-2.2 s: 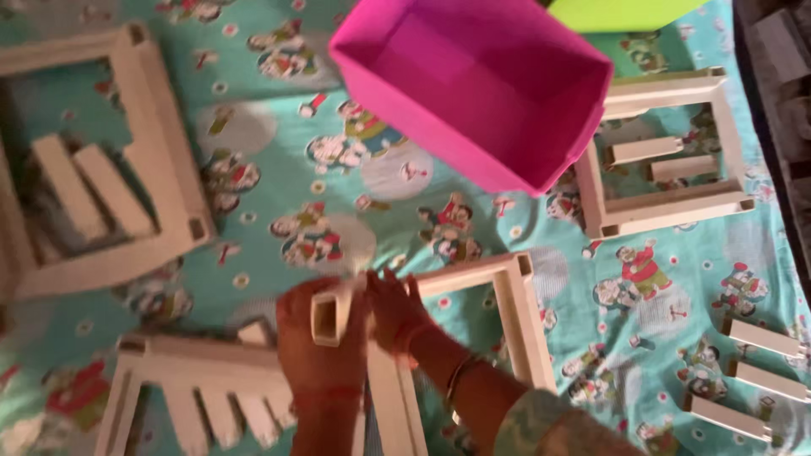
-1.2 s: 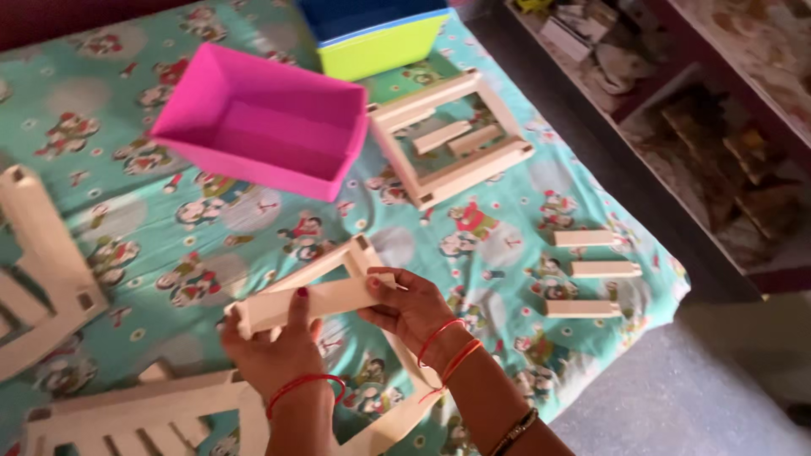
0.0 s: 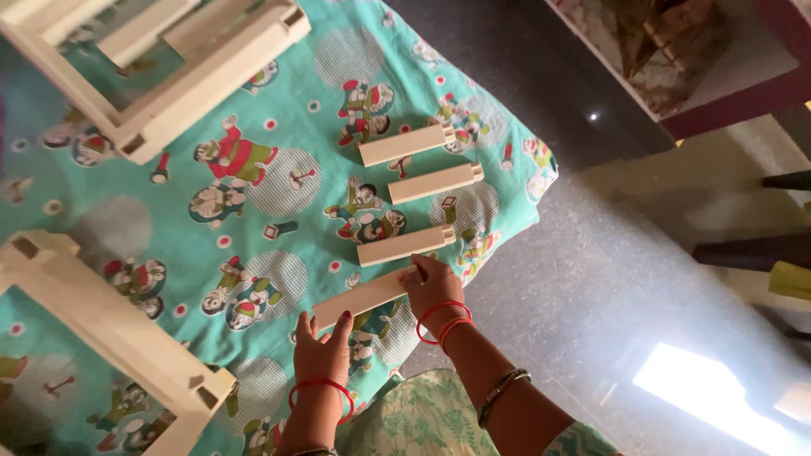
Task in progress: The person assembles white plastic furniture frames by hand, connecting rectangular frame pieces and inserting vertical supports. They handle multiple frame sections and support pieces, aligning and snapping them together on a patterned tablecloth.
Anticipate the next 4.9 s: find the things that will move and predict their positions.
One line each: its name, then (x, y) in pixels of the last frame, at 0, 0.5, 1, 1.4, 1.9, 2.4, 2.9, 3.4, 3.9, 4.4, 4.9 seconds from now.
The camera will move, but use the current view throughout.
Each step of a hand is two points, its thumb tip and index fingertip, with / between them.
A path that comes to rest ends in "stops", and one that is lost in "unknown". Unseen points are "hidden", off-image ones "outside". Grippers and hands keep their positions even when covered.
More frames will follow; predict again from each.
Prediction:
white rectangular plastic frame: (70, 374) (70, 374) (59, 385) (63, 368) outside outside hidden hidden hidden hidden hidden
left hand: (347, 315)/(304, 313) (339, 327)/(310, 322) (248, 379)/(174, 385) (234, 422)/(166, 402) outside unknown
right hand: (407, 278)/(414, 262) (401, 295)/(414, 268) (297, 376)/(294, 338) (257, 422)/(249, 376) outside unknown

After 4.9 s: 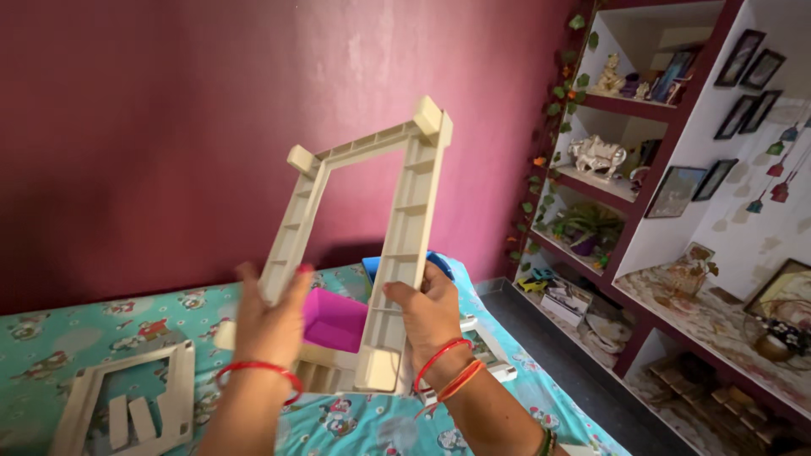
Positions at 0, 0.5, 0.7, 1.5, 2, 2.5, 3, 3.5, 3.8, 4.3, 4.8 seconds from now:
white rectangular plastic frame: (352, 247) (365, 271) (364, 313) (414, 406) (389, 389) (348, 400) (358, 439) (369, 451) outside outside outside
left hand: (303, 270)/(247, 268) (392, 294)/(391, 303) (358, 322)/(364, 333) (366, 435)/(288, 408) outside outside outside outside outside outside outside
right hand: (388, 285)/(388, 267) (354, 352)/(385, 295) (360, 430)/(398, 308) outside outside outside outside outside outside outside outside

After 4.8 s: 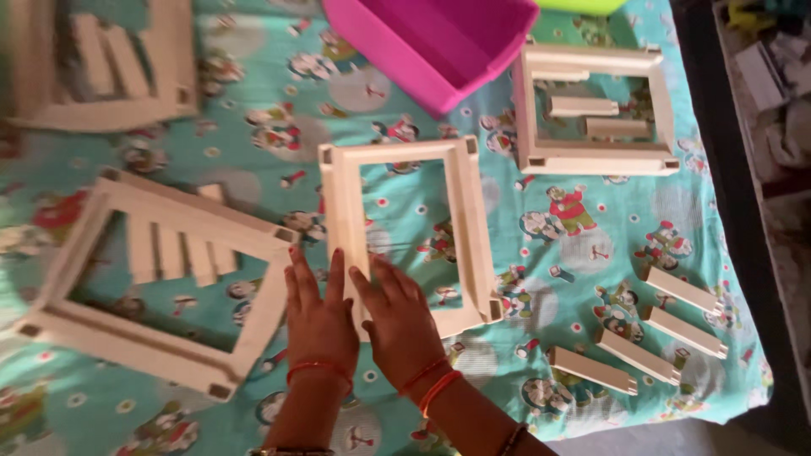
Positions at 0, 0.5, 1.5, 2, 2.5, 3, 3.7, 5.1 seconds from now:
left hand: (344, 303)/(337, 250) outside unknown
right hand: (369, 325)/(355, 270) outside unknown

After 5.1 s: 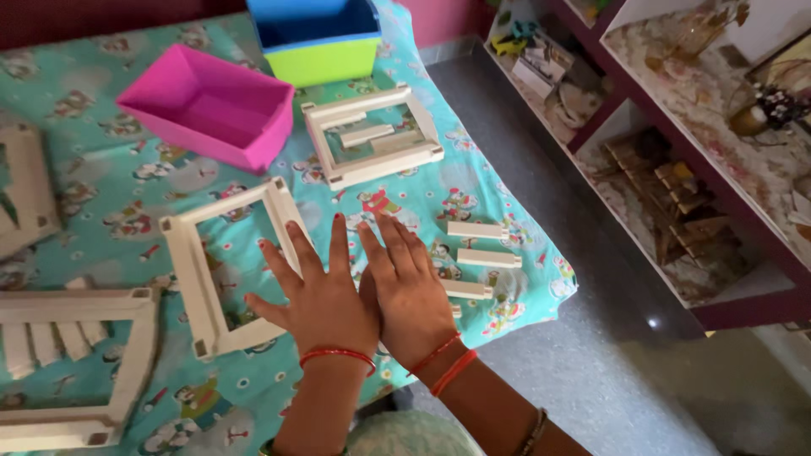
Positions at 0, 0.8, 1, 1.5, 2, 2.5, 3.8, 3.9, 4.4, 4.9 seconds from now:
white plastic support post: (455, 310) (455, 310) (455, 310) (455, 310) (455, 310) (442, 284) (372, 254) (368, 250) (338, 259) (292, 262)
left hand: (369, 278)/(340, 222) (396, 253)/(379, 217) (393, 272)/(380, 237) (406, 318)/(400, 289) (415, 297)/(408, 275) (415, 283)/(406, 259) (378, 266)/(359, 251) (378, 267)/(359, 250) (350, 277)/(340, 264) (302, 282)/(296, 268)
right hand: (373, 286)/(366, 228) (402, 261)/(397, 221) (395, 276)/(393, 240) (405, 317)/(405, 290) (415, 294)/(414, 277) (411, 283)/(412, 268) (384, 259)/(388, 243) (378, 259)/(382, 243) (346, 277)/(350, 257) (297, 280)/(296, 258)

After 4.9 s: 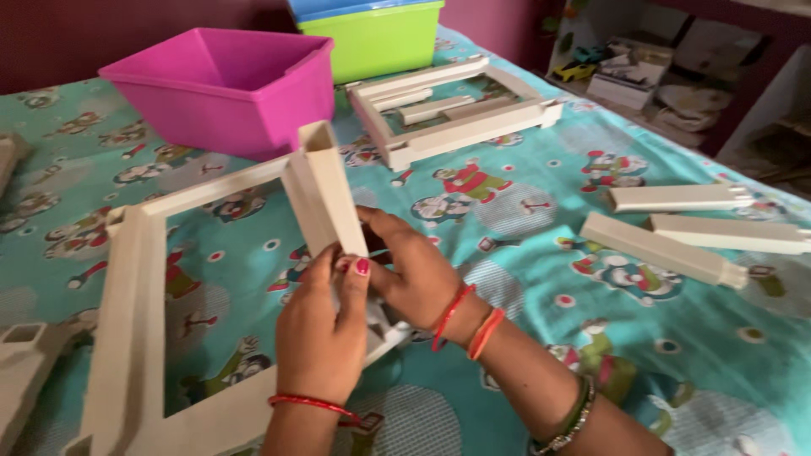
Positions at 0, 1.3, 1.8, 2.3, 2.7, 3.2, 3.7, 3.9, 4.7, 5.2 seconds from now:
white plastic support post: (335, 200) (248, 195) (229, 200) (221, 211) (237, 211) (243, 209) (248, 221) (214, 226) (184, 222) (122, 215)
white rectangular plastic frame: (228, 310) (210, 286) (192, 271) (186, 273) (185, 267) (183, 268) (174, 271) (171, 272) (130, 274) (130, 274)
left hand: (362, 265)/(344, 244) (347, 285)/(319, 243) (330, 280)/(321, 241) (329, 277)/(323, 240) (332, 274)/(323, 237) (335, 268)/(308, 230) (327, 276)/(323, 243) (327, 272)/(322, 240) (342, 260)/(335, 231) (303, 240)/(293, 198)
right hand: (348, 266)/(345, 213) (352, 277)/(340, 236) (343, 282)/(332, 250) (346, 295)/(330, 250) (351, 294)/(337, 250) (354, 294)/(340, 252) (354, 299)/(341, 260) (340, 302)/(327, 267) (339, 298)/(321, 263) (322, 303)/(309, 264)

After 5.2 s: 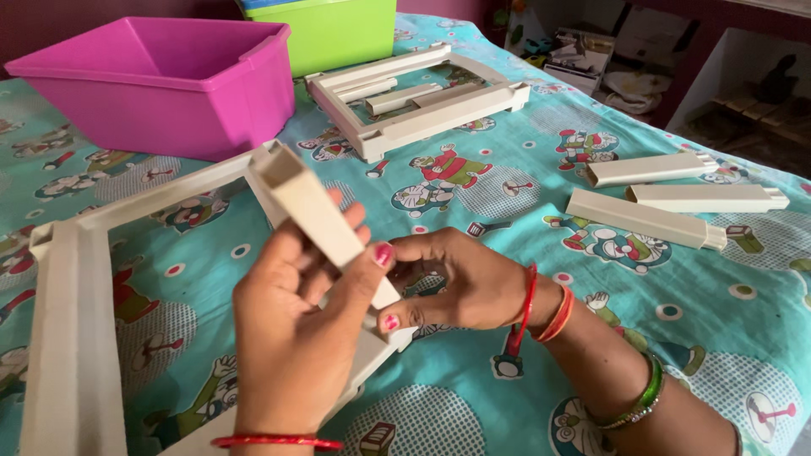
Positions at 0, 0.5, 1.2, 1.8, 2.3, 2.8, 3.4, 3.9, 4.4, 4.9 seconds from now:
white plastic support post: (328, 228) (360, 205) (361, 226) (369, 227) (377, 231) (361, 236) (361, 234) (367, 234) (366, 232) (358, 240)
left hand: (374, 254)/(348, 206) (378, 241)/(334, 183) (395, 269)/(374, 220) (397, 276)/(381, 233) (402, 281)/(380, 229) (387, 277)/(371, 226) (383, 287)/(363, 225) (385, 290)/(368, 224) (388, 278)/(368, 228) (390, 263)/(357, 225)
right hand: (387, 325)/(359, 282) (387, 297)/(386, 253) (395, 321)/(364, 268) (397, 325)/(365, 270) (396, 328)/(361, 273) (394, 332)/(367, 279) (402, 318)/(370, 281) (406, 316)/(382, 286) (402, 313)/(367, 282) (400, 302)/(364, 285)

